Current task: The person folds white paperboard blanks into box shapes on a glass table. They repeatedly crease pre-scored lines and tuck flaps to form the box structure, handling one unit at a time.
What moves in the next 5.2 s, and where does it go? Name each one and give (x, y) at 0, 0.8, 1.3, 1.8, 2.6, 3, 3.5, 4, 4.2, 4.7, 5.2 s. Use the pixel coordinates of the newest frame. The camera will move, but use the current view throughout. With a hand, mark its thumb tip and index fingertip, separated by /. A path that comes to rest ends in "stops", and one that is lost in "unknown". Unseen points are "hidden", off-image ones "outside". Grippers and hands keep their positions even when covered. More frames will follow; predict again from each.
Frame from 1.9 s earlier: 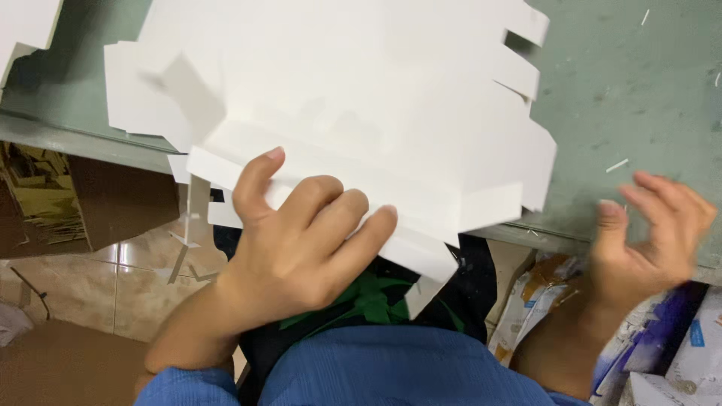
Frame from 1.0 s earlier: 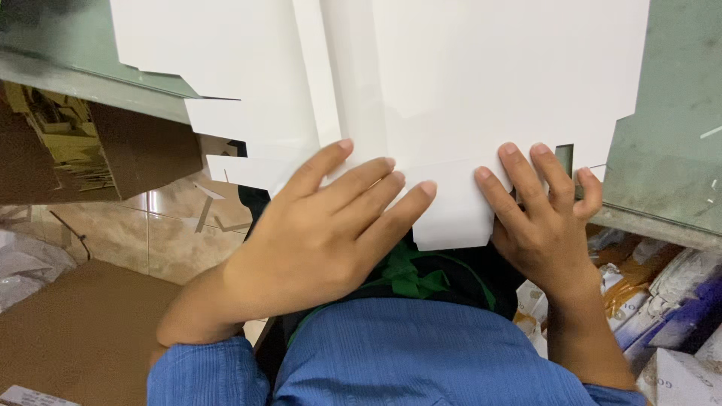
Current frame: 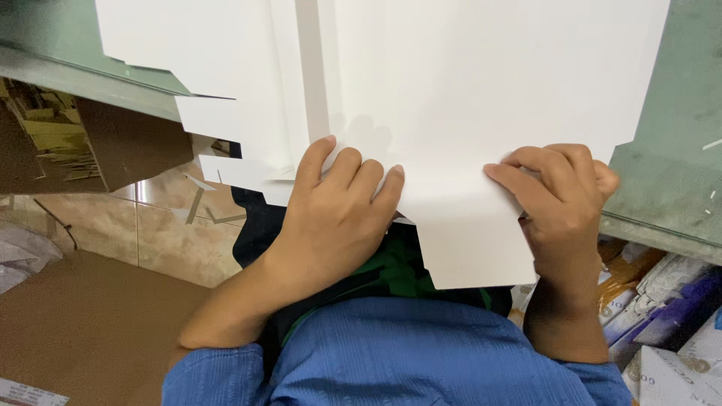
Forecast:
white die-cut paperboard box blank: (463, 79) (471, 62) (477, 66) (482, 58) (481, 51) (482, 50) (478, 42) (482, 35) (481, 35) (478, 41) (488, 54)
left hand: (380, 181)/(392, 172) (384, 158)/(408, 160) (401, 178)/(407, 181) (388, 170)/(411, 168) (415, 176)/(410, 171) (417, 150)/(410, 119) (417, 147)/(436, 113) (420, 139)/(438, 138) (426, 149)/(434, 147) (414, 172)/(434, 142) (423, 189)/(422, 211)
right hand: (505, 166)/(490, 165) (528, 170)/(517, 171) (501, 177)/(490, 184) (508, 177)/(501, 171) (499, 161)/(493, 173) (461, 159)/(525, 115) (471, 150)/(495, 116) (508, 138)/(486, 145) (466, 176)/(483, 145) (448, 203)/(483, 145) (515, 188)/(498, 180)

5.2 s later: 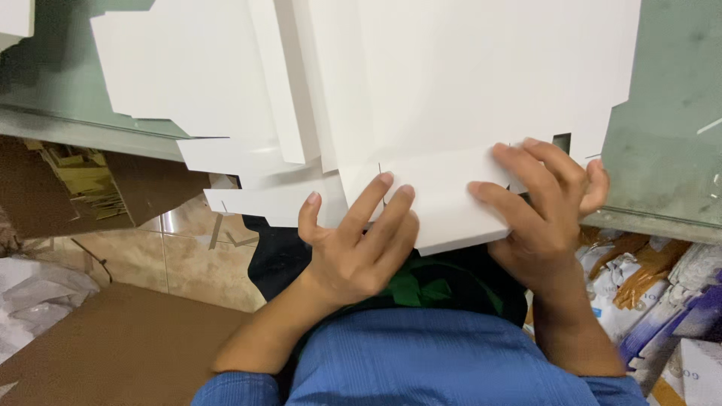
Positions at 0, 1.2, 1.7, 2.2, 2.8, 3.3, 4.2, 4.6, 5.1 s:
white die-cut paperboard box blank: (449, 73) (445, 77) (447, 74) (453, 76) (447, 78) (445, 76) (440, 76) (455, 76) (440, 150)
left hand: (401, 206)/(405, 227) (410, 195)/(390, 166) (420, 186)/(434, 174) (423, 177)/(431, 174) (425, 192)/(429, 198) (431, 187)/(432, 183) (426, 215)/(392, 150) (373, 243)/(394, 269) (224, 200)/(246, 183)
right hand: (495, 195)/(478, 189) (486, 194)/(518, 166) (484, 186)/(486, 174) (488, 180)/(460, 169) (492, 191)/(471, 184) (483, 177)/(465, 174) (489, 240)/(539, 171) (522, 228)/(538, 188) (600, 202)/(602, 176)

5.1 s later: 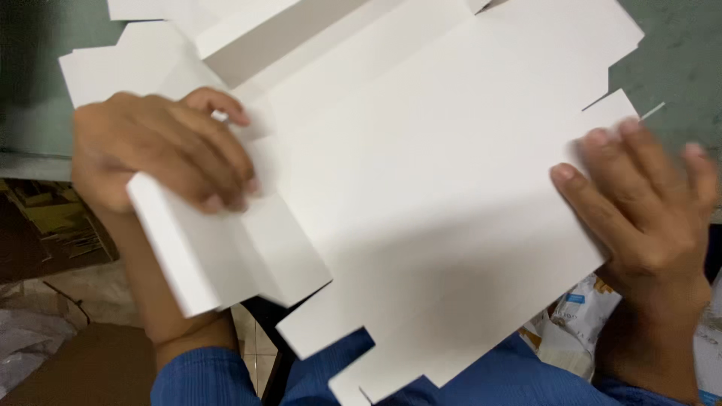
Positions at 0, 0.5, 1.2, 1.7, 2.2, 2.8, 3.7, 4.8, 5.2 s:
white die-cut paperboard box blank: (412, 158) (412, 96) (407, 124) (405, 113) (409, 74) (397, 86) (393, 100) (403, 98) (395, 88)
left hand: (209, 223)/(230, 205) (354, 283)/(352, 194) (329, 243)/(352, 215) (309, 246)/(311, 206) (319, 126)/(280, 68) (329, 131)/(292, 49) (339, 184)/(301, 67) (326, 180)/(279, 66) (320, 180)/(278, 70)
right hand: (561, 193)/(559, 169) (496, 190)/(479, 175) (544, 213)/(498, 189) (561, 190)/(515, 172) (508, 127)/(577, 76) (400, 175)/(440, 98) (367, 181)/(399, 93) (320, 177)/(351, 96) (367, 182)/(356, 79)

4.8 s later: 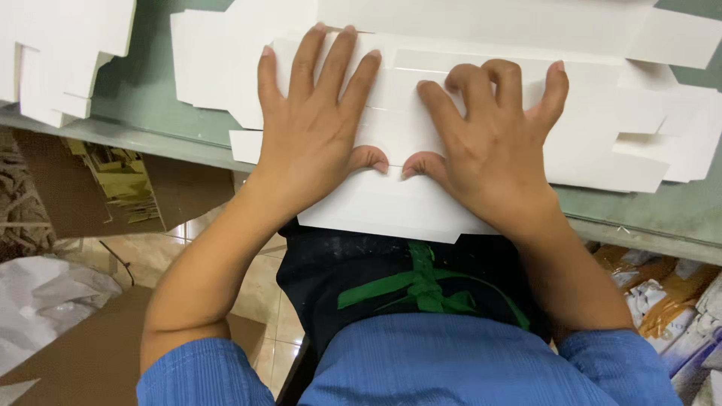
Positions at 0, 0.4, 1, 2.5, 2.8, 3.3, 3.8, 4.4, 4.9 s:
white die-cut paperboard box blank: (485, 96) (478, 85) (479, 88) (465, 70) (467, 71) (459, 69) (458, 72) (481, 63) (496, 58)
left hand: (390, 170)/(369, 54) (385, 168)/(368, 58) (431, 171)/(437, 46) (510, 174)/(552, 57) (505, 167)/(567, 46) (570, 144)/(642, 74) (424, 145)/(394, 8) (384, 139)/(296, 49) (438, 210)/(444, 211)
right hand: (389, 165)/(434, 88) (430, 176)/(441, 72) (460, 175)/(469, 84) (545, 177)/(577, 98) (561, 175)/(614, 124) (546, 228)/(583, 171) (532, 226)/(583, 173) (551, 218)/(662, 183) (528, 198)/(530, 167)

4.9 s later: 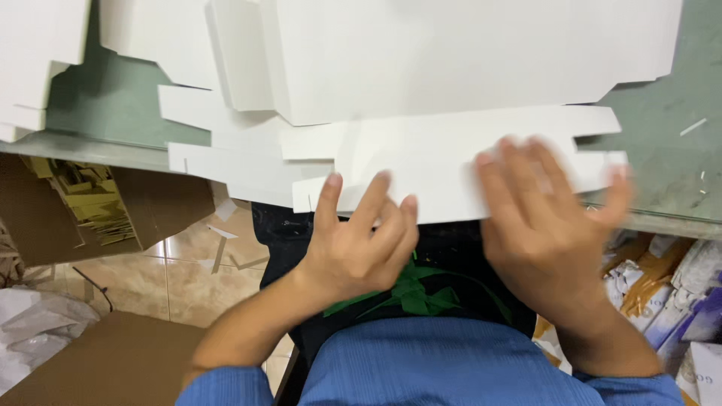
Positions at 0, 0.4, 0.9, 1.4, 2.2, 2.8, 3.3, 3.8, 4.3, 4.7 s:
white die-cut paperboard box blank: (446, 56) (438, 74) (428, 73) (427, 75) (438, 70) (436, 61) (424, 58) (429, 67) stops
left hand: (403, 207)/(410, 207) (392, 197)/(397, 165) (373, 168)/(390, 163) (387, 193)/(397, 175) (354, 137)/(410, 87) (375, 148)/(418, 119) (328, 175)/(355, 149) (317, 185)/(334, 159) (334, 184)/(350, 156) (341, 176)/(348, 159)
right hand: (491, 190)/(489, 159) (479, 188)/(465, 169) (505, 161)/(483, 164) (515, 188)/(489, 171) (523, 125)/(564, 84) (417, 218)/(428, 122) (407, 219)/(402, 139) (357, 238)/(365, 152) (355, 228)/(362, 151) (357, 229)/(361, 153)

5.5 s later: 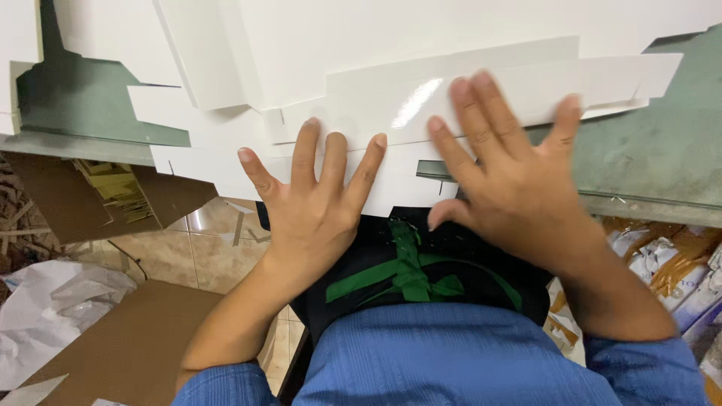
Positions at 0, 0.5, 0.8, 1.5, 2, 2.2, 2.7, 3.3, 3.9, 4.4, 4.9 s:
white die-cut paperboard box blank: (434, 43) (429, 33) (431, 25) (432, 16) (434, 11) (428, 13) (428, 10) stops
left hand: (337, 162)/(379, 133) (413, 164)/(427, 131) (412, 167)/(430, 130) (423, 147)/(471, 124) (398, 149)/(422, 130) (403, 152)/(430, 127) (401, 132)/(451, 117) (440, 115)/(504, 107) (438, 120)/(519, 118) (457, 133)/(529, 113) (476, 120)/(545, 107)
right hand: (415, 223)/(422, 117) (442, 204)/(452, 108) (433, 211)/(441, 118) (473, 208)/(474, 124) (469, 211)/(474, 119) (425, 223)/(436, 127) (384, 214)/(427, 136) (430, 182)/(411, 163) (427, 183)/(413, 170) stops

